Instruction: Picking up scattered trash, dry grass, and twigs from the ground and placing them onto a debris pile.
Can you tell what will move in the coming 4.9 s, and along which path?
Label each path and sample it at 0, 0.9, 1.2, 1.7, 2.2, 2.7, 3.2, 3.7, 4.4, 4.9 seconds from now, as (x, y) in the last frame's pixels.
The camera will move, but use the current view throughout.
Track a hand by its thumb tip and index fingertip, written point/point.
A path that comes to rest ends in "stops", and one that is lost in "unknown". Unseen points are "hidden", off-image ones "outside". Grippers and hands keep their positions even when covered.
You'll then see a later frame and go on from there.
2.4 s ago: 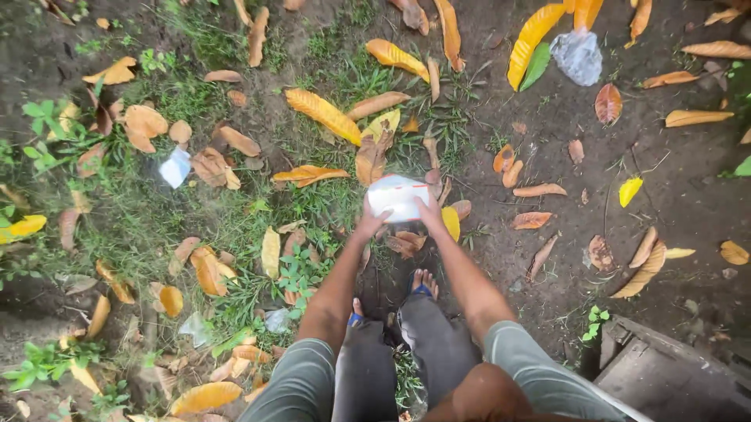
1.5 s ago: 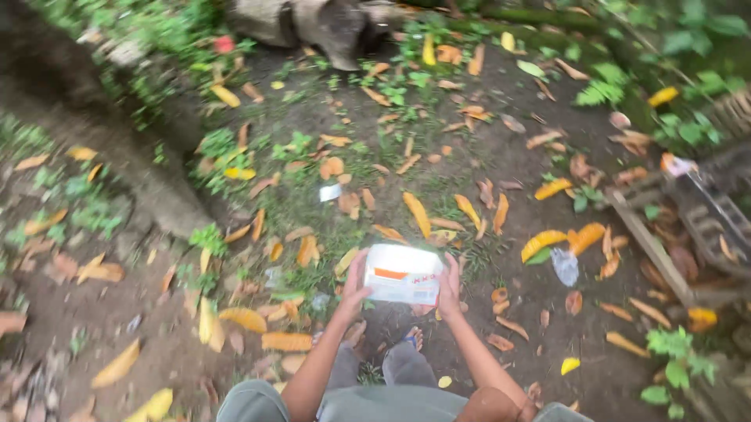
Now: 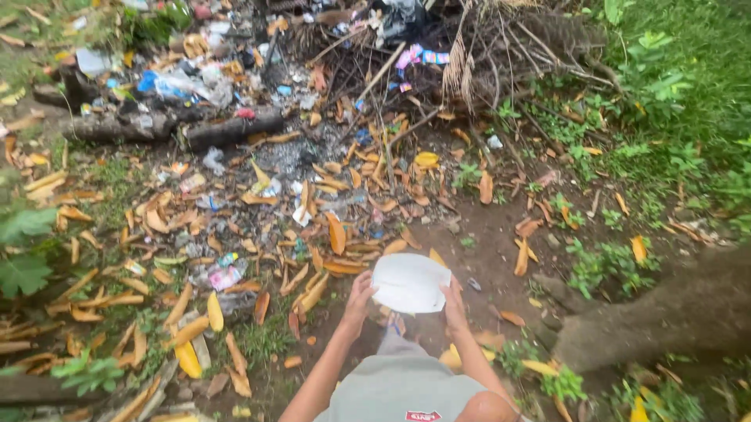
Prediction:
white food box with orange print: (411, 284) (403, 192) (412, 144) outside outside outside hidden hidden hidden hidden
left hand: (374, 287)/(370, 272) (373, 163)/(380, 170) (395, 110)/(395, 114) (416, 28)/(414, 28) (414, 71)/(409, 67) (381, 112)/(371, 108) (396, 281)/(383, 294) outside outside outside
right hand: (445, 284)/(445, 269) (422, 173)/(425, 174) (434, 107)/(433, 113) (471, 21)/(472, 21) (483, 88)/(483, 92) (423, 78)/(419, 77) (329, 197)/(319, 203) outside outside outside

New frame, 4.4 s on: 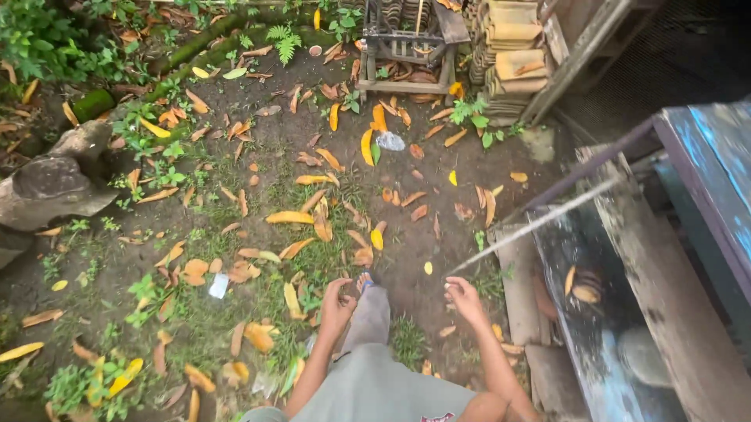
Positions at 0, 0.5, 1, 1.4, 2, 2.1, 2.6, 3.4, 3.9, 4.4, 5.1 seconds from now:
crumpled clear plastic bag: (390, 142) (390, 142) (390, 142) (390, 142) (392, 149) (391, 150) (392, 121) (379, 99) (336, 199) (322, 375) outside
left hand: (354, 300)/(352, 278) (364, 165)/(365, 154) (385, 135)/(385, 132) (386, 128)/(381, 127) (384, 146)/(382, 146) (385, 146)/(383, 147) (380, 125)/(377, 125) (373, 104)/(358, 117) (352, 212)/(339, 232) (359, 396)/(357, 419) outside
right hand: (449, 285)/(447, 277) (438, 175)/(436, 173) (419, 138)/(417, 142) (405, 160)/(409, 160) (391, 160)/(395, 155) (392, 159)/(394, 157) (397, 119)/(398, 117) (395, 81)/(393, 79) (355, 168)/(352, 168) (328, 355)/(324, 359) outside

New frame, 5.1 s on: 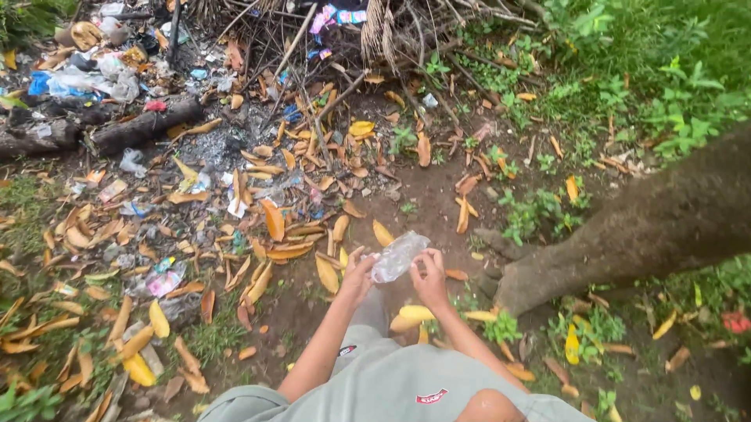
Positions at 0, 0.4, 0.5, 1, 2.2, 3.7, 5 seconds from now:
crumpled clear plastic bag: (399, 256) (400, 172) (401, 157) (396, 66) (447, 33) stops
left hand: (373, 258)/(364, 246) (377, 153)/(370, 152) (379, 131)/(373, 132) (383, 32)/(373, 35) (376, 68)/(364, 68) (441, 188)/(446, 194) (397, 224)/(399, 232)
right hand: (412, 265)/(414, 260) (407, 155)/(409, 153) (407, 133)/(409, 131) (406, 22)/(408, 23) (412, 66)/(410, 69) (380, 257)/(384, 259) (377, 227)/(374, 227)

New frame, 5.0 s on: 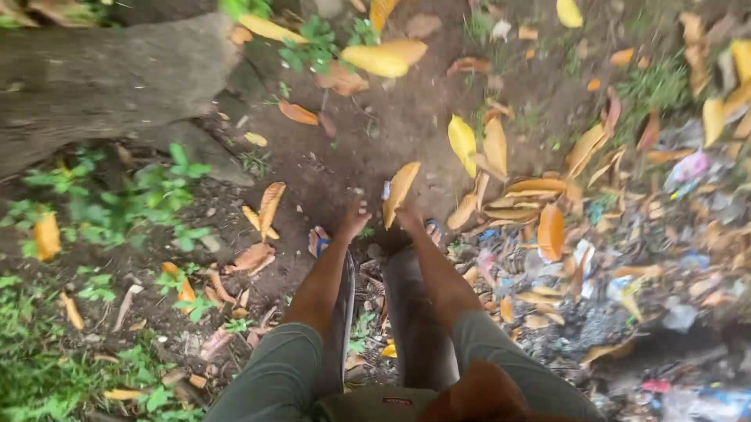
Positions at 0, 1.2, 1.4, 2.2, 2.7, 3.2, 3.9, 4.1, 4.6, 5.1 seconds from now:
small bluish plastic wrapper: (386, 190) (526, 218) (650, 333) outside hidden hidden hidden hidden hidden hidden
left hand: (378, 206)/(372, 193) (505, 204)/(511, 192) (635, 317)/(642, 303) outside outside outside outside outside outside outside
right hand: (397, 206)/(399, 207) (543, 228)/(544, 215) (665, 348)/(671, 337) outside outside outside outside outside unknown

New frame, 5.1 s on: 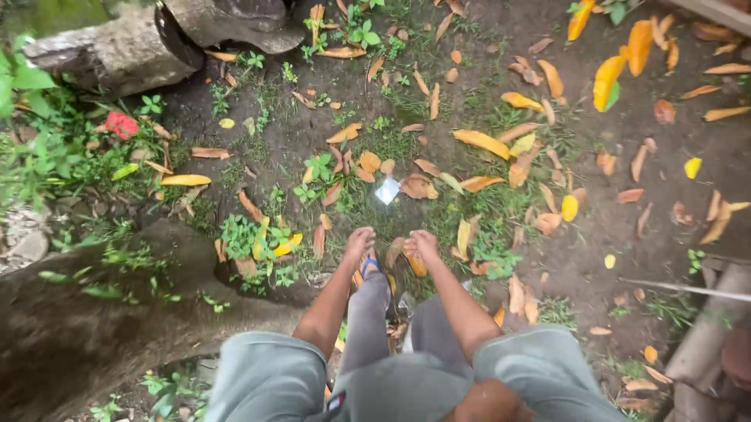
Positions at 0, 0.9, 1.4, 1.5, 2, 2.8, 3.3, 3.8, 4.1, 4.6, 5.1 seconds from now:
silvery white square packet: (387, 191) (383, 190) (376, 155) (363, 146) (298, 205) outside outside outside outside hidden hidden
left hand: (368, 229)/(372, 226) (378, 195)/(380, 197) (359, 155)/(380, 151) (346, 151)/(364, 138) (276, 225)/(276, 191) outside outside outside outside outside outside
right hand: (411, 230)/(408, 231) (389, 193)/(389, 194) (380, 171)/(381, 162) (378, 167)/(379, 155) (321, 187)/(319, 179) outside outside outside outside outside outside

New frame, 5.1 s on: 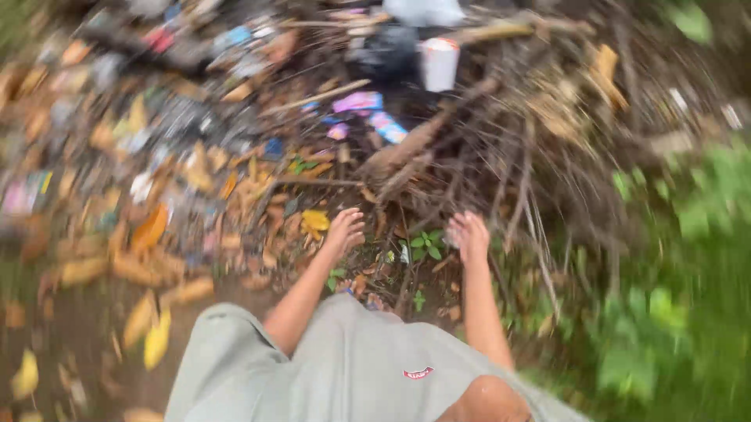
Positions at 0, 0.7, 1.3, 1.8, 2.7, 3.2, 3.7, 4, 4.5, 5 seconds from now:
left hand: (354, 216)/(357, 211) outside/(241, 419) outside outside outside outside outside outside outside outside
right hand: (467, 218)/(464, 212) (269, 285)/(265, 286) outside outside outside outside outside outside outside outside

